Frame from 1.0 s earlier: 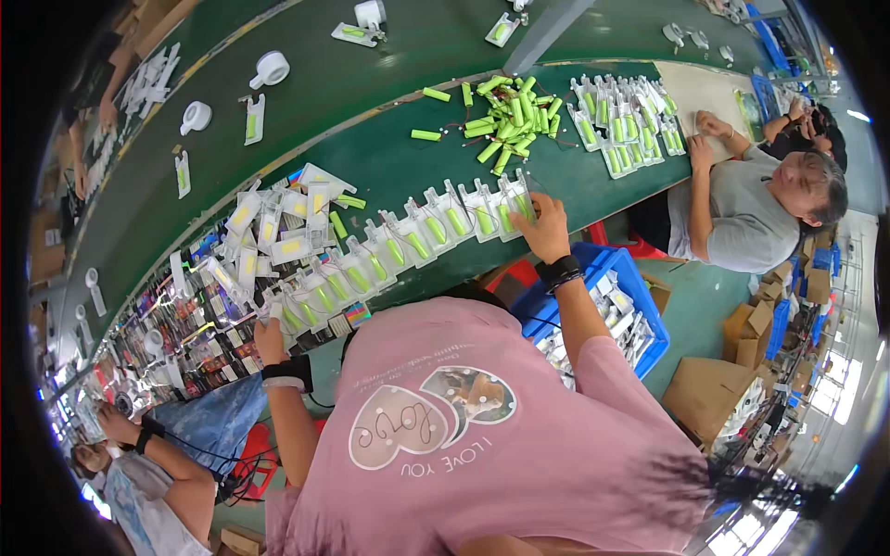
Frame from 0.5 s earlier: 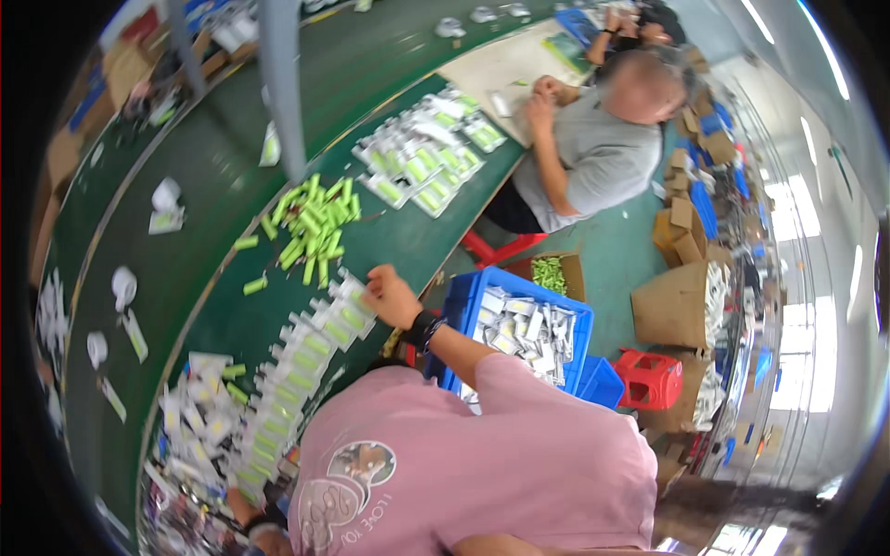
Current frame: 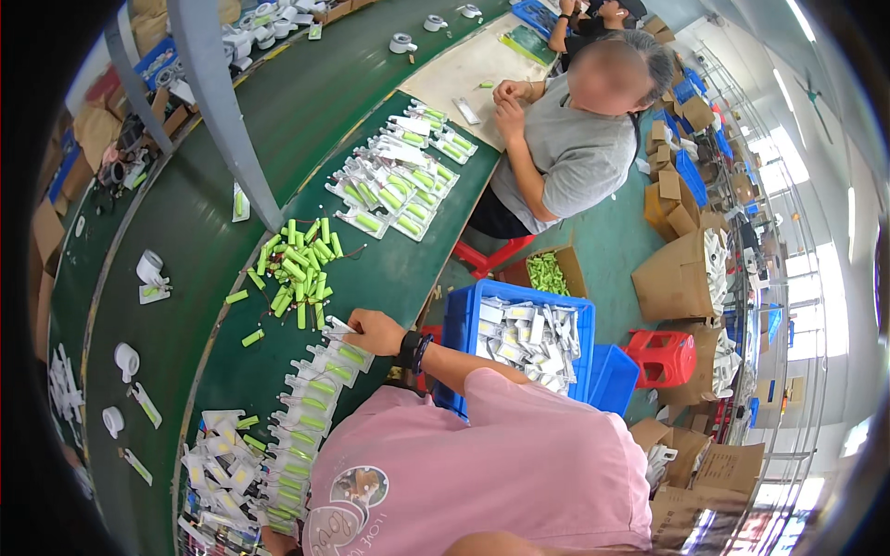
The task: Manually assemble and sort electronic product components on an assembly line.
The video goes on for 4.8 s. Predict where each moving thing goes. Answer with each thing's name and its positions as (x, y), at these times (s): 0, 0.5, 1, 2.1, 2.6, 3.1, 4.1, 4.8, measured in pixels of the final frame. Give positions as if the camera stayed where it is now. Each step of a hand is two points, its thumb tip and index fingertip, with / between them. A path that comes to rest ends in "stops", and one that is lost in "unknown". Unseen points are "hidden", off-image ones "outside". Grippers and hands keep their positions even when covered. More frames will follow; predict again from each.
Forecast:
left hand: (256, 463)/(243, 451) (263, 476)/(250, 464) (270, 484)/(256, 473) unknown
right hand: (347, 338)/(354, 330) (344, 338)/(354, 333) (337, 344)/(345, 344) (331, 354)/(343, 352) (329, 359)/(341, 352) (328, 371)/(335, 354) (343, 389)/(318, 343) (348, 397)/(313, 370)

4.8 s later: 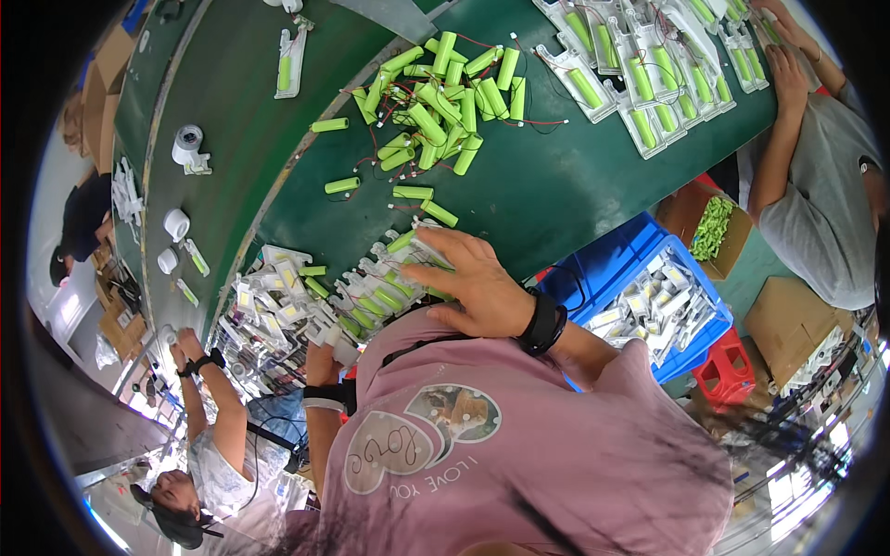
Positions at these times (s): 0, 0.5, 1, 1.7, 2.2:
green battery with wire: (402, 240) (402, 243) (404, 229) (381, 199) (381, 199)
green battery with wire: (439, 213) (425, 214) (406, 202) (387, 191) (387, 191)
green battery with wire: (413, 192) (413, 192) (407, 192) (384, 180) (384, 180)
left hand: (334, 330)/(330, 317) (335, 330)/(330, 315) (337, 328)/(331, 313) (327, 325)/(333, 307) (341, 317)/(344, 291)
right hand: (439, 312)/(408, 270) (433, 264)/(413, 216) (417, 221)/(415, 216) (441, 287)/(456, 224) (408, 263)/(433, 223)

